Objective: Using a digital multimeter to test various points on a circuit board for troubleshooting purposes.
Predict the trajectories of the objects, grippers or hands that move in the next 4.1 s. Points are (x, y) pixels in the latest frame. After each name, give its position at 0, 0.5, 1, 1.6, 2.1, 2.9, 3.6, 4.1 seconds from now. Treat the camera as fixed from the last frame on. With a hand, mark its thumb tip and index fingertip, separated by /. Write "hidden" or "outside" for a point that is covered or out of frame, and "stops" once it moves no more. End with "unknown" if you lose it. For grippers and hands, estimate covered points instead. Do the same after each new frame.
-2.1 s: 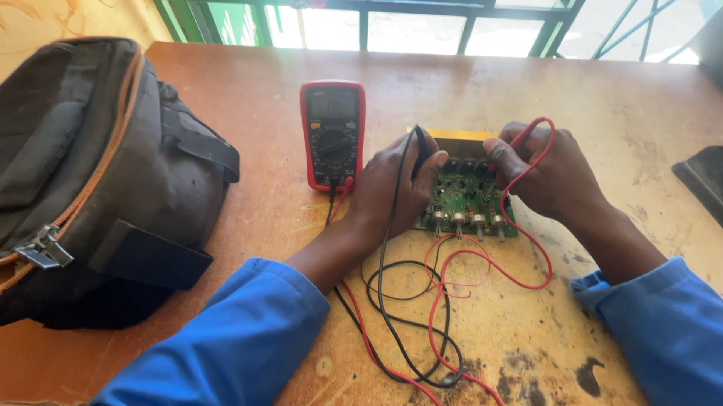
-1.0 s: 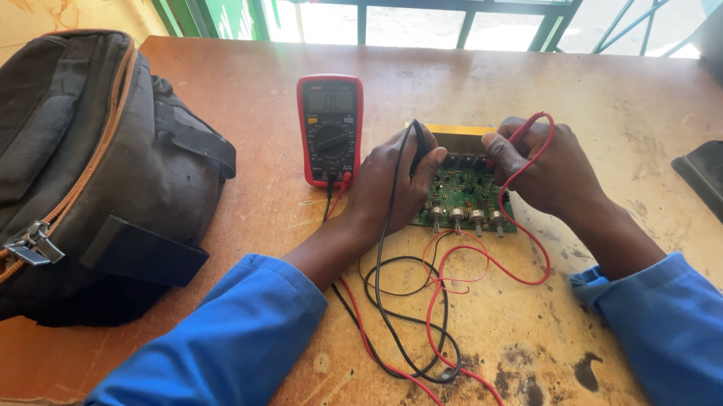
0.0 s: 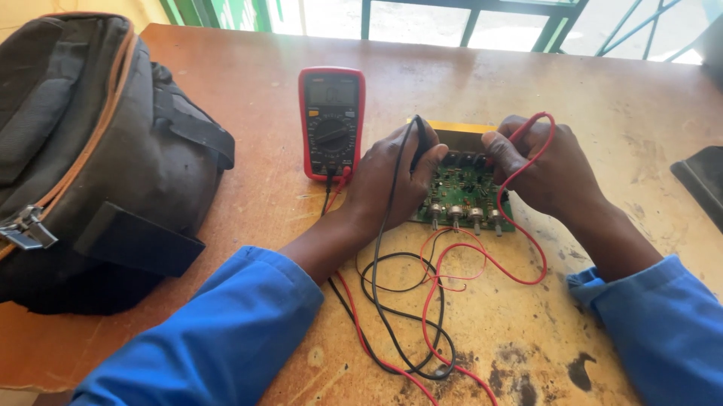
red multimeter test probe: (513, 138) (510, 140) (516, 134) (526, 129) (525, 148) (519, 151) (510, 156) (502, 155)
right hand: (488, 136)/(492, 166) (487, 137)/(497, 165) (489, 131)/(497, 154) (493, 115)/(501, 149) (490, 145)/(490, 170) (485, 152)/(484, 172) (483, 159)/(478, 178) (474, 162)/(469, 165)

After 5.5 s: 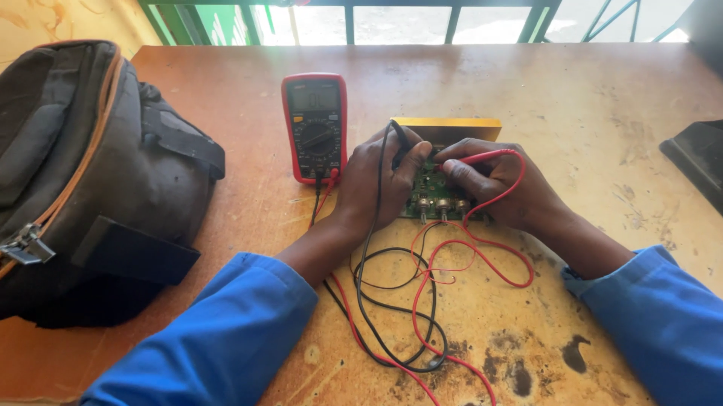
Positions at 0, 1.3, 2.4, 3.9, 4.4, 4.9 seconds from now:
red multimeter test probe: (470, 160) (471, 178) stops
right hand: (449, 166)/(436, 162) (441, 177)/(438, 175) stops

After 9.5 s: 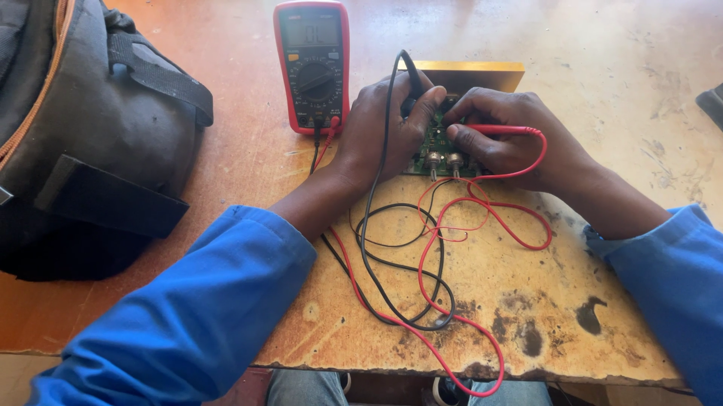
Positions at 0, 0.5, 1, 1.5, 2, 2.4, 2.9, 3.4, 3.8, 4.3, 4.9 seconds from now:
red multimeter test probe: (483, 129) (502, 114) (521, 108) (518, 113) (513, 116) stops
right hand: (451, 134)/(450, 127) (468, 115)/(467, 116) (475, 98)/(493, 123) (474, 100)/(491, 125) (471, 103)/(495, 132) stops

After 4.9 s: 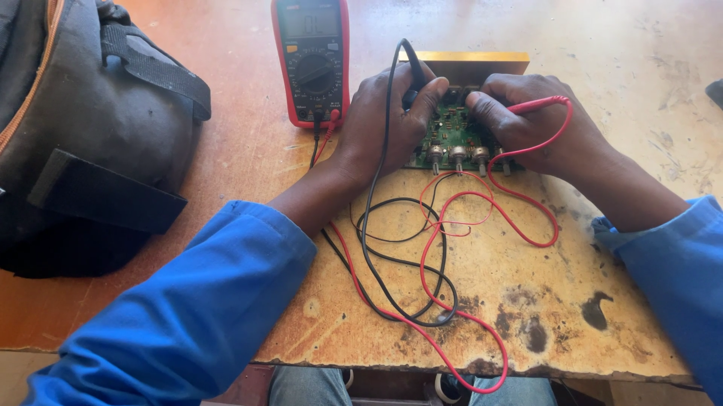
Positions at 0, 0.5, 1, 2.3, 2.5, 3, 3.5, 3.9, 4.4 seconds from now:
red multimeter test probe: (517, 108) (515, 111) (515, 111) (513, 111) (529, 99) (534, 89) (523, 83) (528, 77) (527, 76)
right hand: (472, 97)/(500, 120) (470, 100)/(495, 122) (471, 100)/(496, 121) (469, 100)/(491, 121) (470, 84)/(479, 126) (469, 82)/(498, 121) (477, 83)/(479, 118) (484, 72)/(486, 112) (484, 77)/(488, 122)

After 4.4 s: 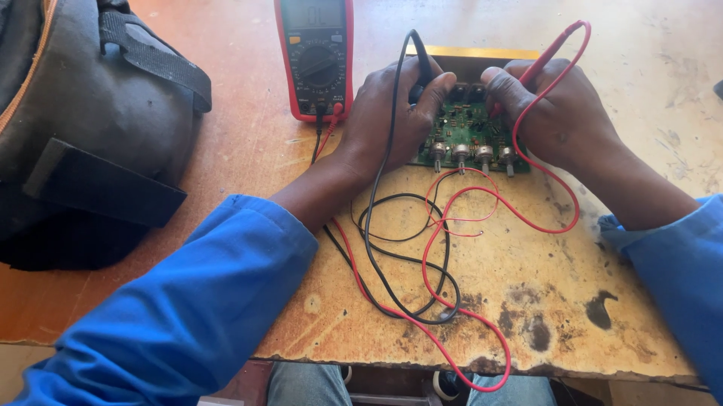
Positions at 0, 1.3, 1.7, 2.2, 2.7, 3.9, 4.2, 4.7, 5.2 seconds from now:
red multimeter test probe: (533, 71) (526, 78) (539, 82) (551, 87) (551, 87) (549, 88) (548, 90) (541, 94) (541, 94)
black multimeter test probe: (425, 69) (424, 67) (425, 67) (425, 65) (426, 67) (451, 81) (452, 79) stops
left hand: (451, 77)/(443, 83) (450, 75)/(440, 82) (451, 75)/(441, 82) (451, 75)/(439, 84) (456, 67)/(444, 78) (489, 86)/(448, 107) (486, 86)/(449, 107) (497, 84)/(462, 106) (498, 82)/(462, 109)
right hand: (489, 72)/(493, 118) (481, 81)/(495, 108) (474, 102)/(489, 105) (478, 80)/(485, 128) (476, 80)/(486, 133) (471, 88)/(486, 137) (468, 94)/(483, 138) (474, 93)/(483, 138) (475, 92)/(486, 137)

